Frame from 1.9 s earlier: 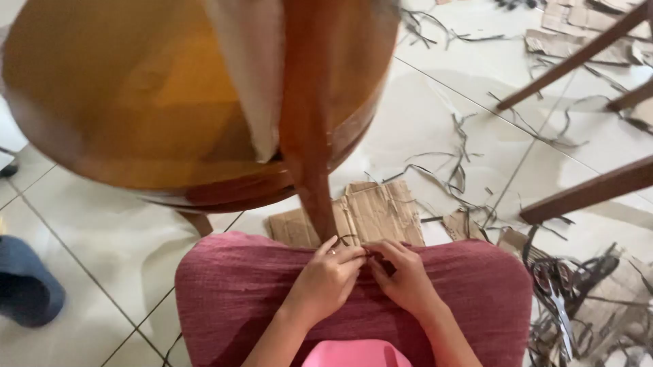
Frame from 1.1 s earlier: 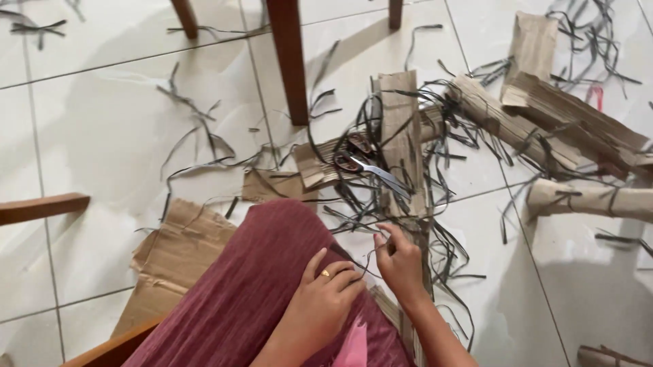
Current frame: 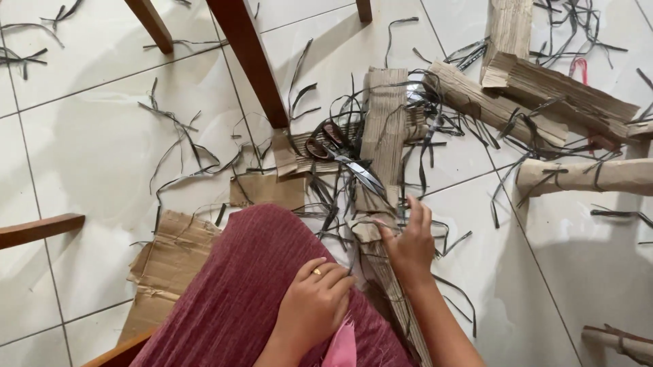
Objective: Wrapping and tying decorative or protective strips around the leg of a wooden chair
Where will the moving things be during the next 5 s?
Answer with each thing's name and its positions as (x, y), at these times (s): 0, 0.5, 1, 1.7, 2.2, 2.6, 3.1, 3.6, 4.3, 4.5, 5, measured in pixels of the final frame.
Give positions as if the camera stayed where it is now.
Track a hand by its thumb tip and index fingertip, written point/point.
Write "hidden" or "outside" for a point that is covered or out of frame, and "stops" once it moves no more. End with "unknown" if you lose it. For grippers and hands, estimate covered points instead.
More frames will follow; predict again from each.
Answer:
folded brown cardboard piece: (386, 280) (363, 259) (339, 227) outside outside outside outside outside outside outside outside
flat corrugated cardboard strip: (384, 138) (384, 138) (384, 138) (197, 354) outside stops
black plastic tying strip: hidden hidden hidden hidden hidden hidden hidden outside outside outside (71, 350)
left hand: (345, 291)/(354, 283) (344, 288)/(358, 283) (343, 285)/(356, 278) (233, 322)/(198, 310) outside outside outside outside outside/(68, 352) outside outside
right hand: (378, 222)/(409, 197) (379, 260)/(374, 249) (373, 235)/(364, 202) (212, 298)/(177, 302) (140, 300)/(88, 322) (130, 281)/(87, 277) (114, 354)/(86, 361) outside outside outside (103, 310)/(103, 299)

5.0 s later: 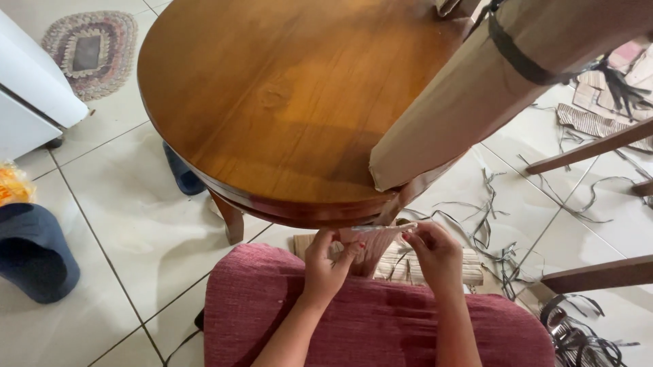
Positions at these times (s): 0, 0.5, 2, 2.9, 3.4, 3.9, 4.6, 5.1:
folded brown cardboard piece: (373, 245) (379, 242) (370, 239) (379, 229) (386, 225) (385, 224) (377, 227) (361, 248)
black plastic tying strip: (380, 229) (401, 254) (321, 266) (373, 263) (407, 252) (388, 242) (375, 259) (377, 246)
left hand: (359, 243)/(347, 230) (364, 242)/(339, 214) (349, 232)/(352, 227) (368, 264)/(372, 253) (384, 246)/(389, 237) (389, 250)/(394, 242) (375, 262)/(386, 264) (379, 259)/(375, 255)
right hand: (403, 234)/(412, 231) (411, 243)/(414, 242) (372, 244)/(388, 204) (383, 235)/(393, 212) (397, 257)/(393, 248) (396, 263)/(400, 247) (400, 245)/(388, 236) (386, 255)/(398, 255)

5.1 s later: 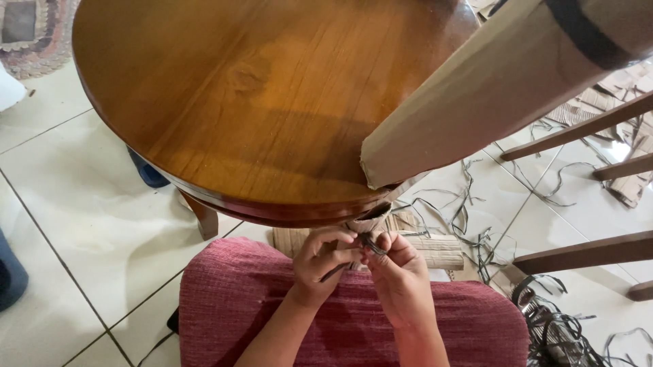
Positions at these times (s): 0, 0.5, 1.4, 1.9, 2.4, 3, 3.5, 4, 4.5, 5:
black plastic tying strip: (362, 243) (362, 245) (367, 229) (367, 240) (348, 240) (356, 234) (351, 232) (355, 233) (352, 238) (356, 228)
left hand: (365, 256)/(360, 253) (361, 245)/(354, 244) (342, 219)/(346, 219) (352, 236)/(359, 236) (359, 240)/(362, 223) (352, 231)/(348, 225) (334, 231)/(302, 218) (356, 248)/(359, 236) (348, 244)/(348, 241) (332, 230)/(330, 222)
right hand: (371, 252)/(384, 251) (389, 236)/(373, 240) (382, 241)/(375, 238) (371, 272)/(362, 263) (359, 244)/(363, 236) (370, 244)/(361, 236) (370, 236)/(366, 234) (368, 242)/(363, 240) (359, 247)/(357, 243) (376, 223)/(377, 224)

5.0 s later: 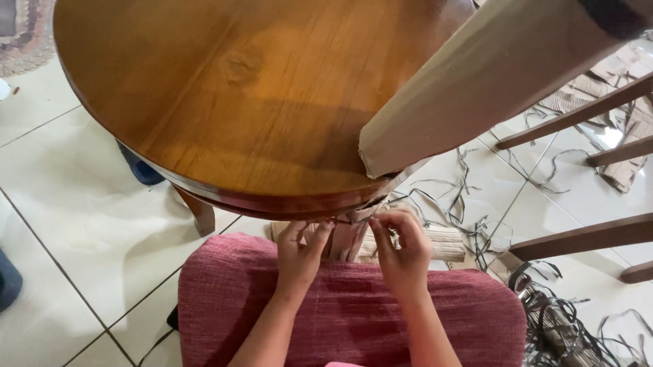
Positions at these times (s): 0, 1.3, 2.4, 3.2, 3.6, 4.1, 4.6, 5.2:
round-seated wooden chair: (260, 90) (260, 90) (337, 67) (348, 81) stops
folded brown cardboard piece: (349, 236) (353, 211) (362, 221) stops
black plastic tying strip: (352, 221) (376, 207) stops
black plastic tying strip: hidden hidden (389, 240) (391, 229) (390, 226) (398, 220) (361, 266) (347, 208)
left hand: (328, 224)/(326, 216) (340, 214)/(336, 202) (358, 231)/(348, 217) (333, 263)/(328, 255) (338, 273)/(326, 283) (343, 259)/(344, 272) (338, 247)/(341, 242) (327, 190)/(342, 194)
right hand: (372, 216)/(373, 216) (355, 222)/(369, 196) (438, 171)/(428, 159) (372, 249)/(372, 238) (373, 241)/(384, 244) (395, 231)/(398, 238) (379, 273)/(379, 281) (393, 199)/(390, 198)

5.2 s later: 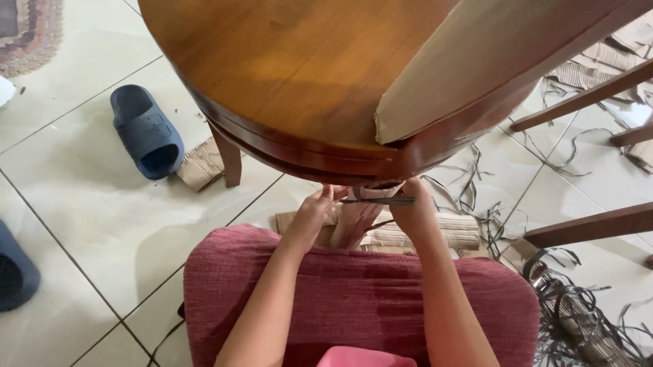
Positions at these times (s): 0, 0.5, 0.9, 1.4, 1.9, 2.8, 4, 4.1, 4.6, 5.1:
black plastic tying strip: (352, 200) (336, 239) (375, 229) (364, 234) (359, 226) (351, 229) (357, 227) (356, 222) (355, 220) (351, 219)
left hand: (330, 181)/(346, 186) (351, 224)/(352, 215) (362, 226)/(369, 225) (361, 232)/(369, 227) (355, 224)/(353, 221) (331, 217)/(336, 224) (353, 230)/(354, 219) (355, 226)/(353, 222) (349, 220)/(352, 220) (350, 228)/(347, 218)
right hand: (400, 190)/(396, 188) (390, 211)/(399, 217) (377, 238)/(378, 241) (377, 238)/(376, 229) (369, 237)/(359, 236) (353, 241)/(353, 239) (367, 235)/(366, 228) (363, 235)/(357, 226) (355, 228)/(351, 228) (360, 224)/(350, 225)

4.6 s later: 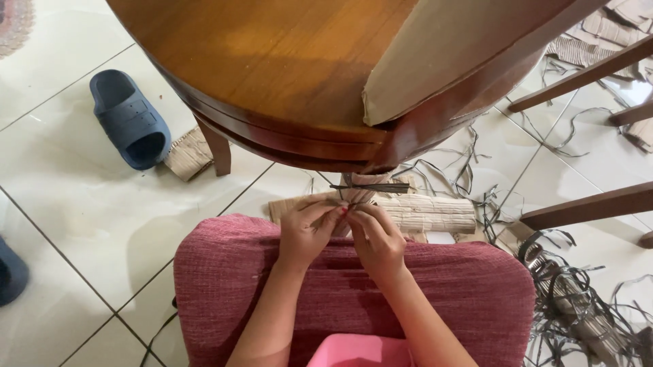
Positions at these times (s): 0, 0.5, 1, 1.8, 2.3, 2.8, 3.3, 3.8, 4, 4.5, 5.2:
black plastic tying strip: (348, 206) (343, 205) (337, 202) (349, 204) (360, 200) stops
bunch of black plastic strips: hidden hidden hidden hidden hidden hidden hidden (538, 321) (538, 321) (533, 311) (545, 293)
left hand: (342, 206)/(346, 206) (343, 215)/(339, 205) (346, 209)/(339, 203) (332, 202)/(331, 198) (367, 270)/(366, 266) (409, 264)/(414, 260) (420, 256)/(436, 250) (529, 328)/(537, 336) (525, 327)/(535, 335) (520, 324)/(528, 332) (495, 272)/(497, 285)
right hand: (348, 215)/(344, 215) (353, 210)/(343, 211) (353, 209)/(344, 207) (374, 201)/(377, 199) (394, 277)/(396, 265) (413, 295)/(411, 271) (436, 277)/(432, 259) (523, 325)/(519, 319) (518, 331)/(518, 325) (506, 309)/(502, 311) (492, 309)/(497, 305)

